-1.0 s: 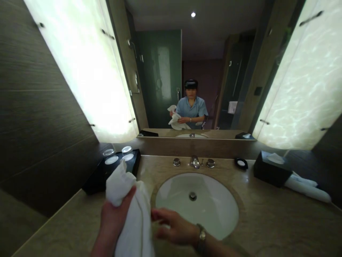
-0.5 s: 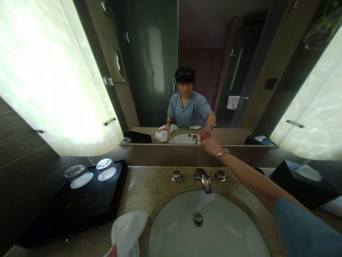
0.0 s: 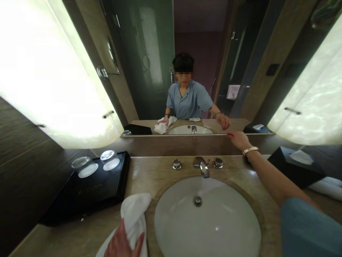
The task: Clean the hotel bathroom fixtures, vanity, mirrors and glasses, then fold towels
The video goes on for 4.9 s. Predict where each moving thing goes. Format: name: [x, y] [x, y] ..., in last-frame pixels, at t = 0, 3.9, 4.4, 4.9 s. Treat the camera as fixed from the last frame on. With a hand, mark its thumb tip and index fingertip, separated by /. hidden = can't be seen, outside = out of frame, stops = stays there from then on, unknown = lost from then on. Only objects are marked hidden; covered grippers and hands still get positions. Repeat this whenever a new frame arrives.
crumpled white towel: [131, 227] [68, 255] stops
right hand: [226, 134]/[224, 138] outside outside outside

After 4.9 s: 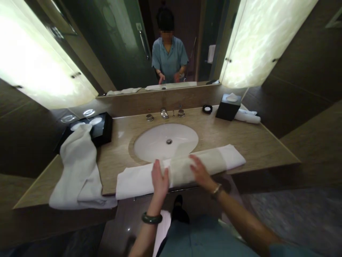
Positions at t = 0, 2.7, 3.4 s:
crumpled white towel: [79, 173] [86, 172] [107, 182]
left hand: [164, 166]/[160, 160] [73, 199]/[75, 197] [85, 202]/[76, 207]
right hand: [189, 164]/[189, 157] [79, 186]/[83, 175] [91, 196]/[93, 189]

